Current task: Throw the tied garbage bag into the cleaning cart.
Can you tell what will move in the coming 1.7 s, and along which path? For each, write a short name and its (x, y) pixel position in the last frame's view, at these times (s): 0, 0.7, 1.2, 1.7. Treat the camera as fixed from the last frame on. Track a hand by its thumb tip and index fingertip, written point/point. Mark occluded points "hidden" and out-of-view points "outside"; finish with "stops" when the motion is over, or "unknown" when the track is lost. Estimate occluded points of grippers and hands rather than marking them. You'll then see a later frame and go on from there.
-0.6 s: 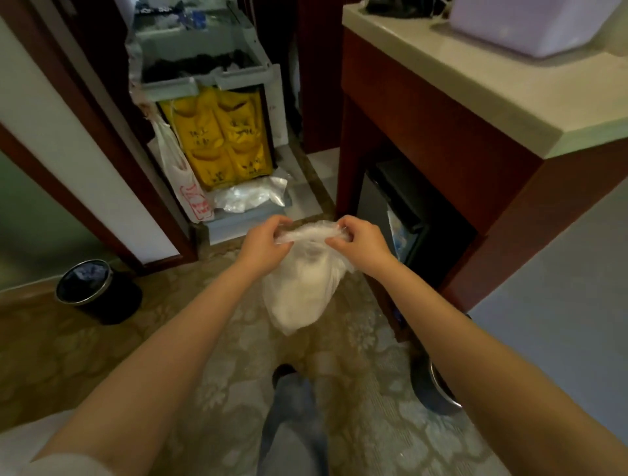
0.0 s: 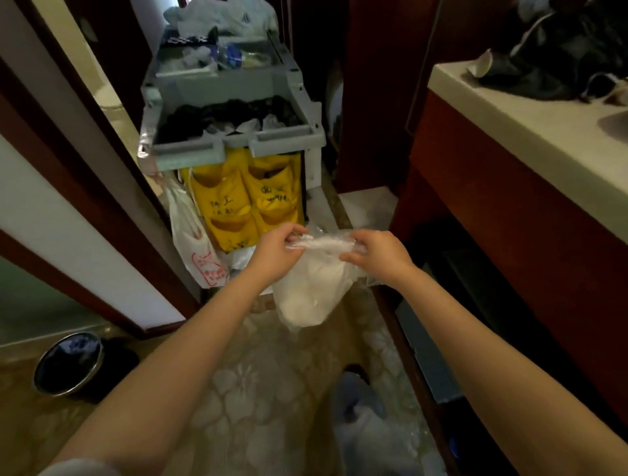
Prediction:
translucent white garbage bag: (314, 277) (252, 92) (251, 104) (249, 137)
left hand: (301, 246)/(304, 233) (233, 73)/(235, 69) (237, 93)/(238, 94) (238, 141)/(228, 148)
right hand: (340, 252)/(347, 238) (260, 66)/(268, 65) (249, 79)/(252, 71) (250, 142)/(251, 145)

